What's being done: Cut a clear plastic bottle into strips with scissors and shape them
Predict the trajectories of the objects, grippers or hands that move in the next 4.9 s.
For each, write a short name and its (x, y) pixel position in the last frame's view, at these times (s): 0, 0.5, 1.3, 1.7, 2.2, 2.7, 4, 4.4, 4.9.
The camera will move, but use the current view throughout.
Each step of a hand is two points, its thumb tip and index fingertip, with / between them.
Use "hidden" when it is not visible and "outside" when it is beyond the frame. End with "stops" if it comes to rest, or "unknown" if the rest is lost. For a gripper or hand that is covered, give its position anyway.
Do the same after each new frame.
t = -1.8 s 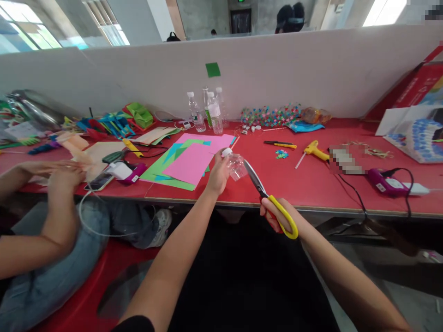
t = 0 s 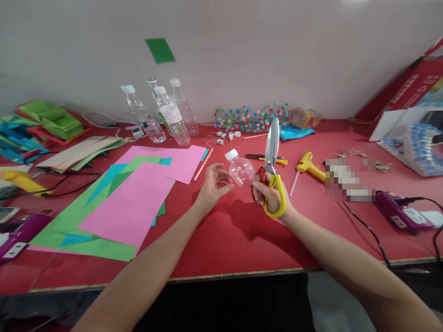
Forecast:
clear plastic bottle top with white cap: (240, 170) (240, 171) (206, 152) (195, 147) (203, 150) (205, 151) (210, 154) (213, 158) (215, 158)
yellow-handled scissors: (271, 172) (267, 176) (251, 191) (246, 197) (245, 198) (245, 198) (245, 197) stops
left hand: (236, 184)/(226, 168) (239, 186)/(239, 183) (209, 169)/(203, 168) (203, 166)/(195, 166) (210, 169)/(201, 168) (212, 170)/(204, 169) (216, 173)/(212, 171) (221, 176)/(216, 174) (220, 176)/(216, 173)
right hand: (252, 183)/(259, 192) (248, 184)/(253, 191) (239, 201)/(252, 202) (236, 206)/(254, 209) (233, 206)/(252, 209) (234, 206)/(252, 211) (232, 204)/(251, 213) (233, 203)/(252, 212) (235, 201)/(254, 209)

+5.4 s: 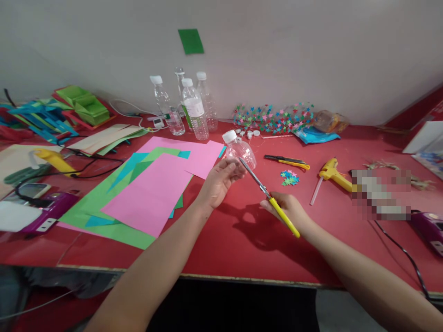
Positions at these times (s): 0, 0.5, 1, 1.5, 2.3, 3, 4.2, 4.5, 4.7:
clear plastic bottle top with white cap: (239, 152) (244, 156) (243, 157) (244, 158) (242, 159) (245, 159) (230, 147) (232, 148) (234, 148)
left hand: (238, 165)/(237, 164) (242, 169)/(239, 170) (242, 170)/(240, 171) (243, 172)/(241, 172) (244, 173)/(242, 173) (245, 174)/(244, 176) (234, 165)/(226, 162) (236, 168)/(230, 164) (237, 167)/(230, 164)

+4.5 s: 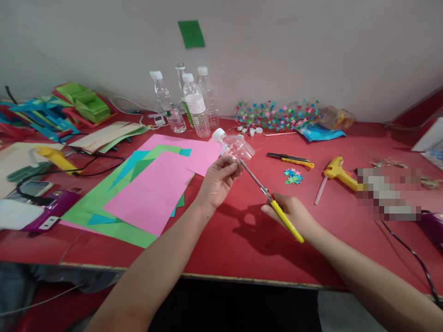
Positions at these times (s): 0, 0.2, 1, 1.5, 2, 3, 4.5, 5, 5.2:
clear plastic bottle top with white cap: (235, 146) (236, 146) (244, 151) (246, 154) (246, 154) (245, 156) (246, 158) (241, 151) (230, 144)
left hand: (239, 166)/(232, 162) (239, 165)/(232, 162) (247, 171)/(240, 167) (250, 174)/(244, 168) (252, 176)/(246, 170) (250, 176)/(246, 171) (254, 179)/(248, 175) (243, 169)/(239, 164) (234, 161)/(228, 156)

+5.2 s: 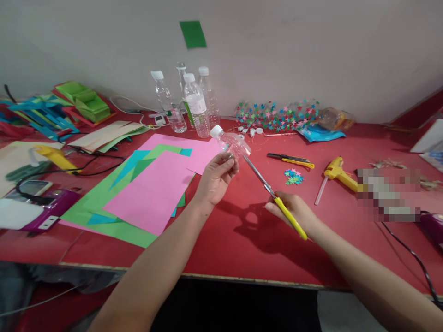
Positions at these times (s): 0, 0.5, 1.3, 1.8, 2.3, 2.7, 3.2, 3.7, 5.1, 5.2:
clear plastic bottle top with white cap: (232, 144) (237, 146) (239, 147) (238, 148) (244, 152) (244, 152) (246, 154) stops
left hand: (236, 161)/(229, 156) (239, 164)/(234, 160) (240, 164)/(235, 160) (240, 164)/(235, 160) (247, 169)/(242, 166) (248, 171)/(244, 167) (250, 173)/(247, 169) (252, 174)/(249, 172) (253, 177)/(250, 178) (252, 177)/(250, 178)

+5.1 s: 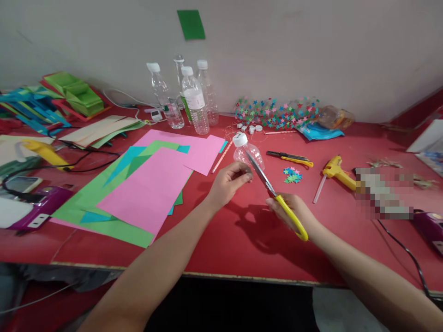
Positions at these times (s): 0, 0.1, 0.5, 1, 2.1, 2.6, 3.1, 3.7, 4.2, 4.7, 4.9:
clear plastic bottle top with white cap: (246, 155) (246, 155) (249, 158) (249, 157) (238, 144) (237, 145) (243, 150) (247, 152) (248, 154) stops
left hand: (252, 175)/(250, 176) (252, 175)/(249, 176) (253, 178)/(252, 179) (254, 178)/(252, 178) (243, 164)/(237, 161) (243, 164)/(239, 164) (247, 168)/(243, 167) (252, 173)/(249, 173) (253, 175)/(249, 175) stops

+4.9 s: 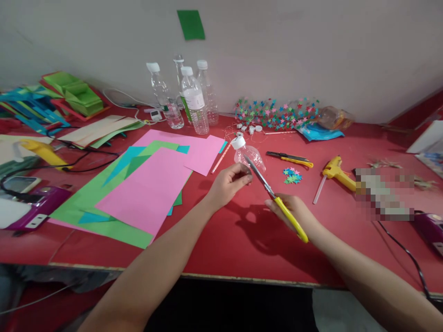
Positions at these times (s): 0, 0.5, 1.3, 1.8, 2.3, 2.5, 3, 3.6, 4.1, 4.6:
clear plastic bottle top with white cap: (248, 156) (250, 160) (251, 158) (248, 156) (248, 159) (249, 159) (248, 157) (236, 145) (238, 147) (243, 152)
left hand: (253, 177)/(249, 179) (255, 181)/(253, 183) (256, 178)/(254, 178) (251, 171)/(252, 179) (253, 173)/(252, 182) (255, 173)/(254, 184) (255, 181)/(256, 179) (243, 164)/(238, 162) (243, 164)/(240, 166) (250, 170)/(246, 178)

